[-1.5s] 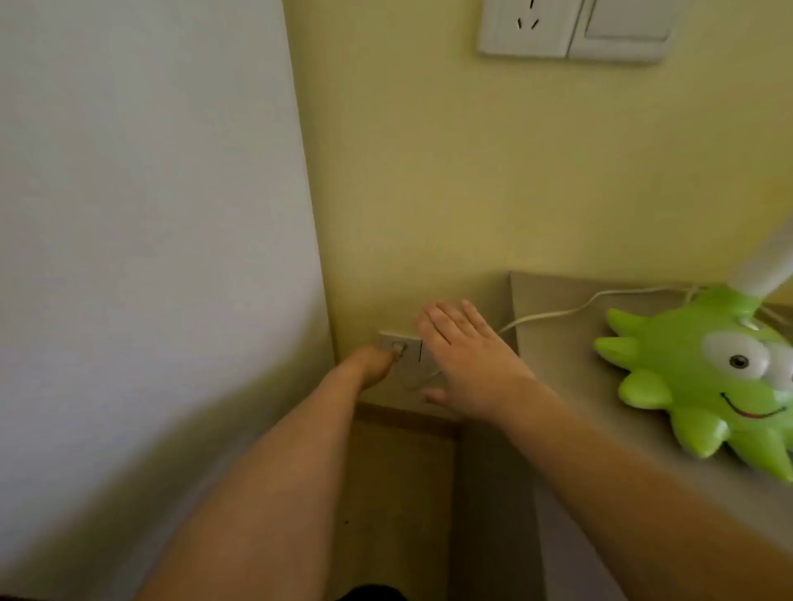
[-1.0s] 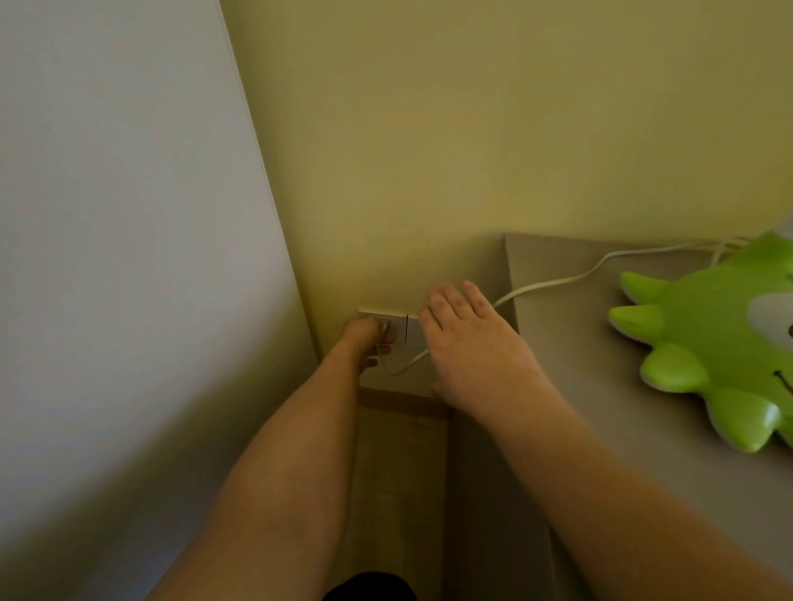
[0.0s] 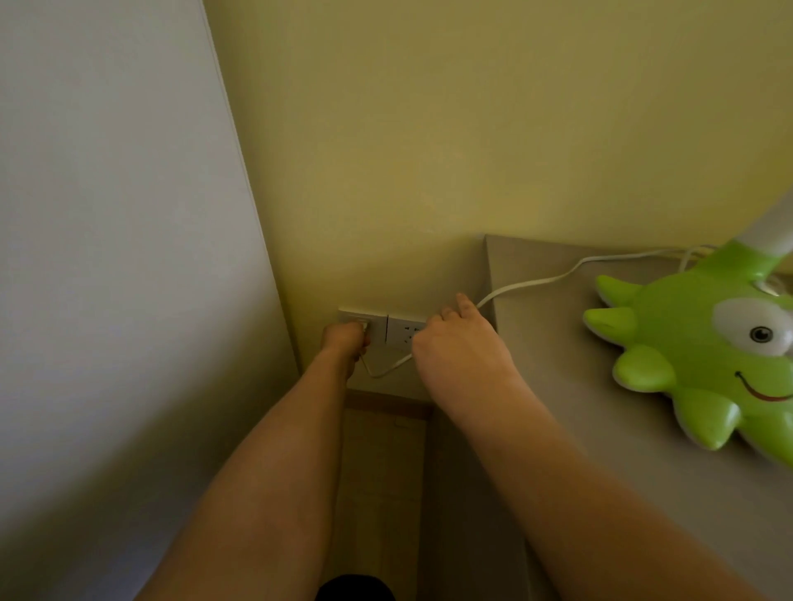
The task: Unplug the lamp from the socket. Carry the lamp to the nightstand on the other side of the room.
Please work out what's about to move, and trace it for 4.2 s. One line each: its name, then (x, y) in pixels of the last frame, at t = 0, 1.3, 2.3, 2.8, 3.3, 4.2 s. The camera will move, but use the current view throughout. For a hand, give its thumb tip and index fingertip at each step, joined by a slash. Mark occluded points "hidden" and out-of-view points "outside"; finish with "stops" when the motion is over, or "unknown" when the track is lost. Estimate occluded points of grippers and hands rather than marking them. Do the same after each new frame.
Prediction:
green octopus desk lamp: (712, 341) (712, 341) (712, 341) (736, 337) (763, 332) hidden
white lamp plug with cord: (364, 327) outside hidden outside hidden hidden
left hand: (357, 331)/(368, 335) outside unknown

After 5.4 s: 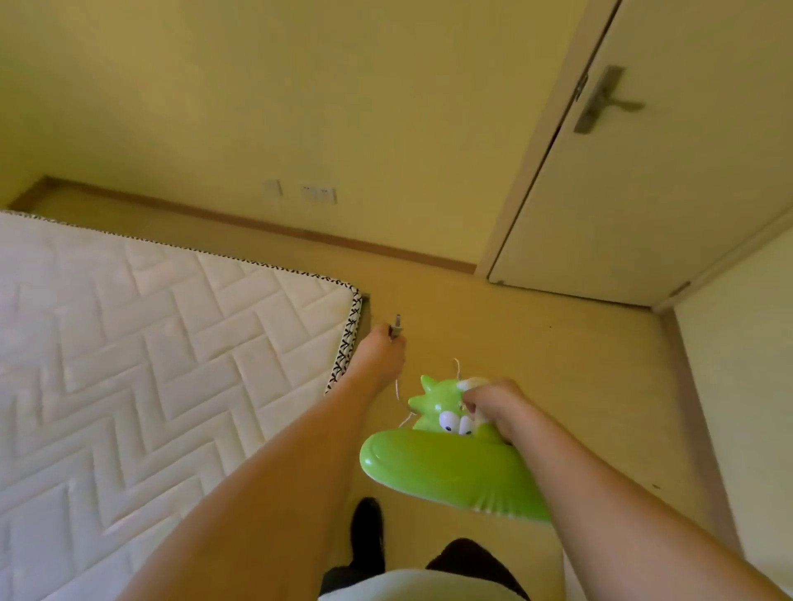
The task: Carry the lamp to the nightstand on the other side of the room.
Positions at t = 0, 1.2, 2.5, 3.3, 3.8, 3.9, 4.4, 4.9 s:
green octopus desk lamp: (444, 409) (378, 149) (170, 114) (33, 86) outside outside outside outside
white lamp plug with cord: (395, 330) (333, 112) (109, 103) outside outside outside outside outside
left hand: (399, 337)/(399, 341) (336, 110)/(337, 116) (115, 102)/(119, 105) outside outside outside outside outside
right hand: (469, 408)/(473, 400) (384, 121)/(386, 117) (166, 84)/(164, 84) (20, 58)/(24, 67) outside outside outside outside

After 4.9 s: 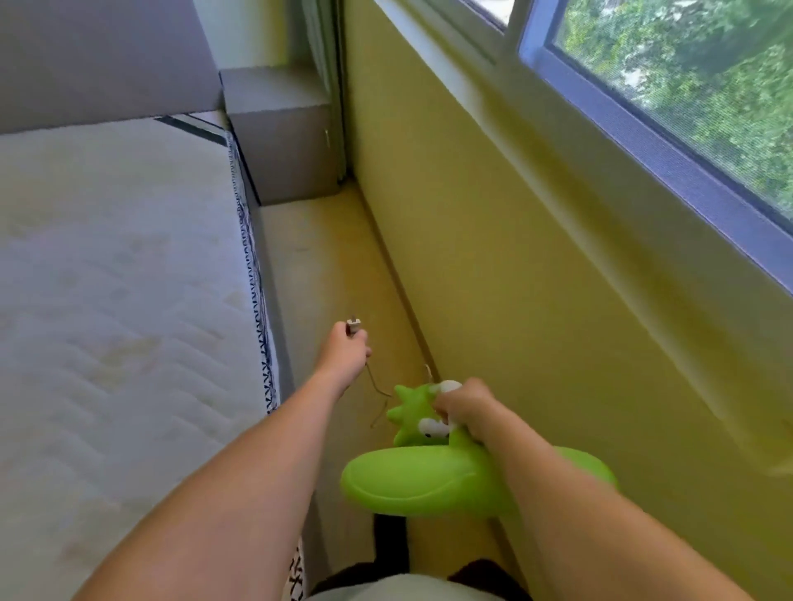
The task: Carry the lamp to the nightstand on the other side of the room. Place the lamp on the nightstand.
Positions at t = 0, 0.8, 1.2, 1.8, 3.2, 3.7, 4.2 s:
green octopus desk lamp: (420, 415) (346, 243) (333, 192) (283, 109) (268, 40) (276, 55) (274, 45)
white lamp plug with cord: (353, 326) (284, 177) (262, 124) (208, 30) (229, 4) (236, 25) (244, 45)
left hand: (359, 331)/(361, 333) (291, 179)/(292, 185) (267, 127)/(270, 132) (213, 32)/(216, 38) (232, 9)/(232, 9) unknown
right hand: (436, 408)/(450, 396) (357, 214)/(361, 209) (336, 161)/(343, 156) (284, 76)/(288, 72) (263, 13)/(264, 7) (270, 22)/(274, 30) (268, 9)/(272, 17)

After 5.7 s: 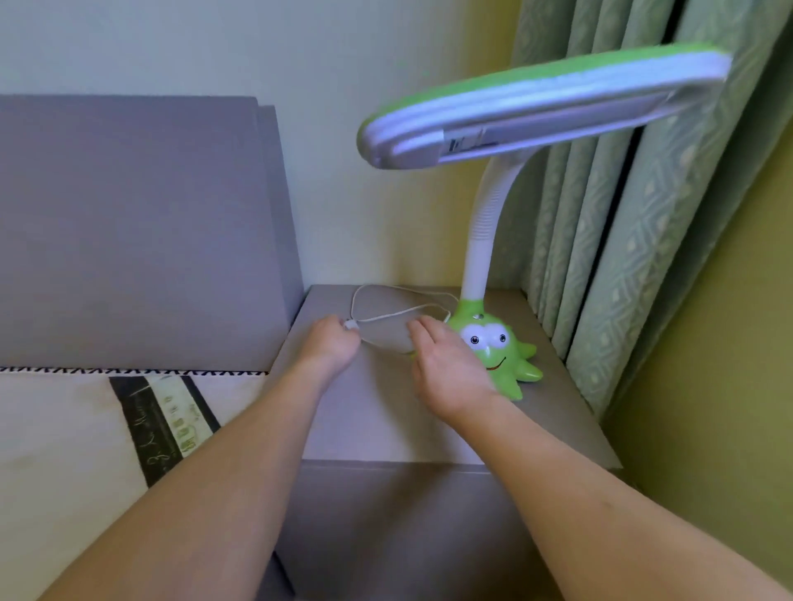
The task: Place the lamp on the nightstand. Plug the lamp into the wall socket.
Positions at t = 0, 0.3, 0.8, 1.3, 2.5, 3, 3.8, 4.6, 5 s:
white lamp plug with cord: (351, 325) (352, 330) (358, 332) hidden (512, 589) outside outside (657, 577) (662, 576)
left hand: (351, 327)/(347, 330) (353, 333)/(347, 320) (361, 341)/(360, 352) (346, 385)/(337, 357) (508, 600)/(525, 586) (540, 591)/outside outside/(596, 591) (664, 588)/(656, 572) (671, 584)/(661, 563)
right hand: (427, 362)/(411, 325) (410, 368)/(402, 330) (415, 372)/(405, 341) (417, 408)/(413, 373) outside outside outside outside outside

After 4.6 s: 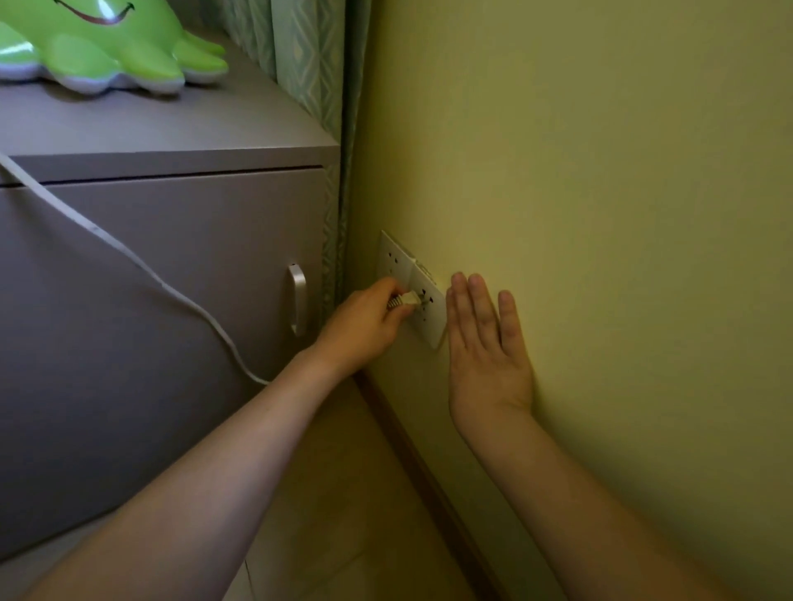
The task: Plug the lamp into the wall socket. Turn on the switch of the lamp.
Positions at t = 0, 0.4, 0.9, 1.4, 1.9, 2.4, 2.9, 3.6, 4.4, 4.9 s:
left hand: (413, 303)/(407, 297) (418, 297)/(410, 287) (422, 296)/(414, 292) (425, 293)/(418, 284) (424, 294)/(415, 303) (416, 295)/(412, 293) (248, 105)/(250, 70) outside (22, 3)/outside (29, 8)/outside
right hand: (456, 357)/(459, 282) (454, 359)/(456, 281) (455, 358)/(455, 280) (457, 358)/(460, 281) (456, 362)/(461, 285) (450, 362)/(456, 280) (348, 202)/(353, 118) outside outside outside

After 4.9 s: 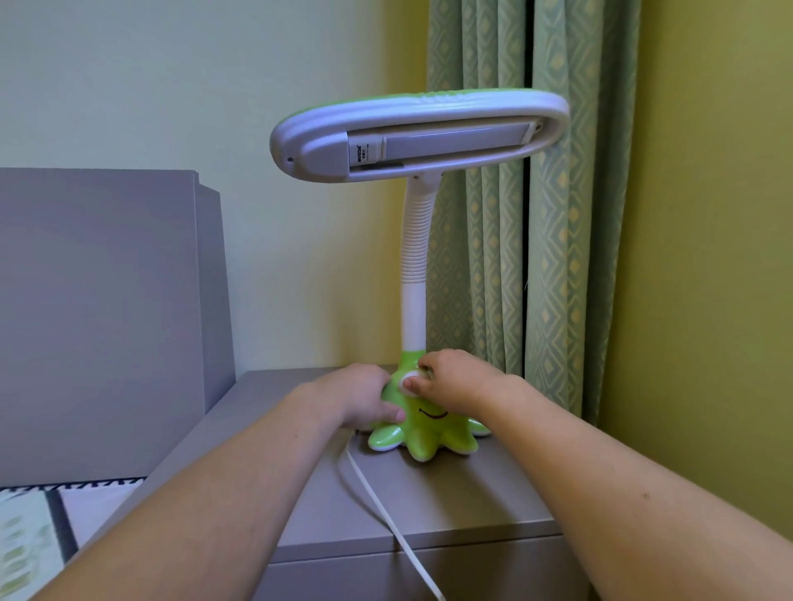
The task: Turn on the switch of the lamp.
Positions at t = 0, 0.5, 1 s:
right hand: (403, 379)/(421, 370) (404, 381)/(426, 374) (398, 379)/(419, 339)

